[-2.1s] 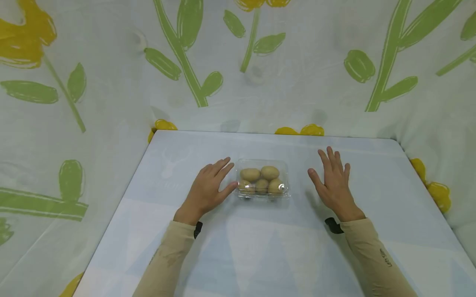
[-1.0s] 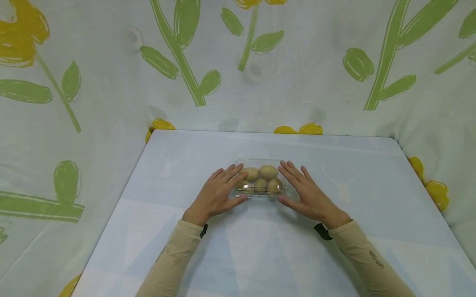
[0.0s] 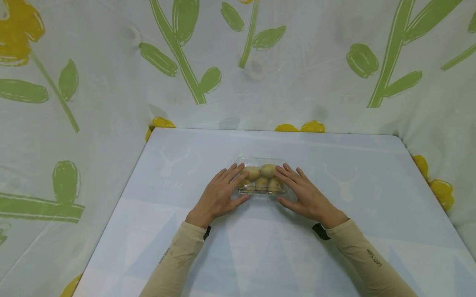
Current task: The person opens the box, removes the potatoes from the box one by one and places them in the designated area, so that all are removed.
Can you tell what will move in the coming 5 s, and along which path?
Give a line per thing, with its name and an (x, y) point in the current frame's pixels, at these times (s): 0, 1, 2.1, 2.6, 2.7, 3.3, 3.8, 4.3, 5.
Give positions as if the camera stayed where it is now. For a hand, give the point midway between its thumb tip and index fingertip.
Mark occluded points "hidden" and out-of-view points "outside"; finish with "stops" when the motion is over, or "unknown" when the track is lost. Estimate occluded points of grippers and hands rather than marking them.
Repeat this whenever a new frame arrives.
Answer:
left hand: (247, 186) (247, 186) (246, 186) (246, 185) (246, 185) (246, 184) (245, 182) (245, 179) (239, 164)
right hand: (276, 188) (275, 188) (274, 188) (274, 188) (274, 187) (274, 187) (274, 184) (276, 182) (287, 165)

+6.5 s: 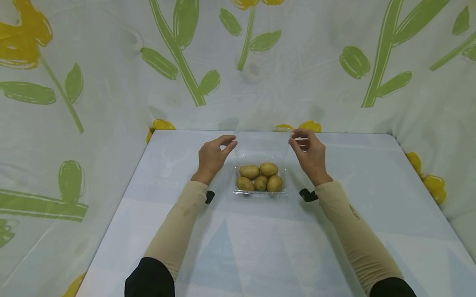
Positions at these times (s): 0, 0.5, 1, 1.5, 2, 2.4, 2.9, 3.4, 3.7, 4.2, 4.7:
left hand: (234, 140) (234, 145) (235, 148) (237, 155) (235, 152) (231, 155) (236, 174) (240, 182) stops
right hand: (291, 137) (288, 144) (285, 151) (283, 155) (285, 153) (293, 149) (292, 148) (280, 154) (269, 160) (264, 166) (261, 171)

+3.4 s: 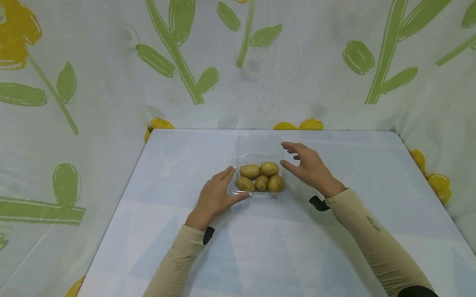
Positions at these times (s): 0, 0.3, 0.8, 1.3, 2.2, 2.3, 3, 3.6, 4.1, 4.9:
yellow potato: (269, 169) (269, 169) (269, 169) (268, 169) (269, 170) (269, 170) (269, 169) (270, 167) (276, 162) (303, 156)
right hand: (281, 154) (270, 160) (264, 166) (262, 170) (262, 170) (262, 171) (264, 172) (266, 169) (273, 162) (302, 155)

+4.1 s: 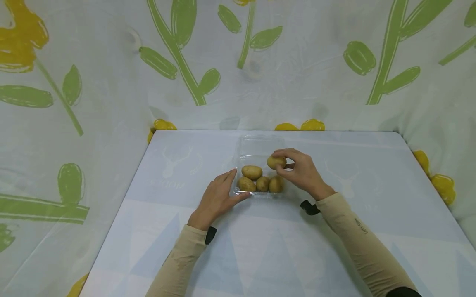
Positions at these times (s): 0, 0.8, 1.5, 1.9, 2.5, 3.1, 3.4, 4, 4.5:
yellow potato: (277, 163) (303, 156) (313, 162) (311, 166) (312, 168) (317, 168) stops
right hand: (274, 162) (302, 156) (313, 159) (309, 164) (310, 168) (315, 168) (316, 167) (316, 166) (317, 161)

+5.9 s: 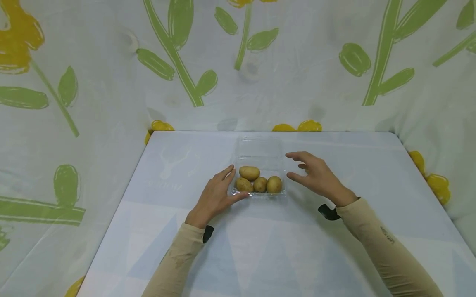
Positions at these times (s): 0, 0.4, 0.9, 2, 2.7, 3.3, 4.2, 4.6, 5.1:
yellow potato: (274, 185) (274, 185) (274, 185) (272, 185) (271, 185) (274, 175) (297, 168) (305, 172) (313, 176)
right hand: (286, 166) (280, 171) (273, 179) (267, 188) (266, 188) (269, 177) (295, 171) (303, 174) (311, 177)

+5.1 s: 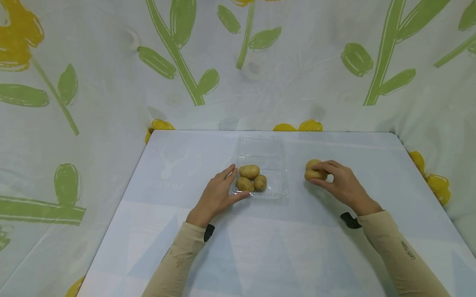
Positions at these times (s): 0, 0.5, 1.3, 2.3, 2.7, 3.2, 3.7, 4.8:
right hand: (312, 177) (314, 178) (315, 183) (315, 183) (314, 184) (314, 185) (314, 184) (300, 165)

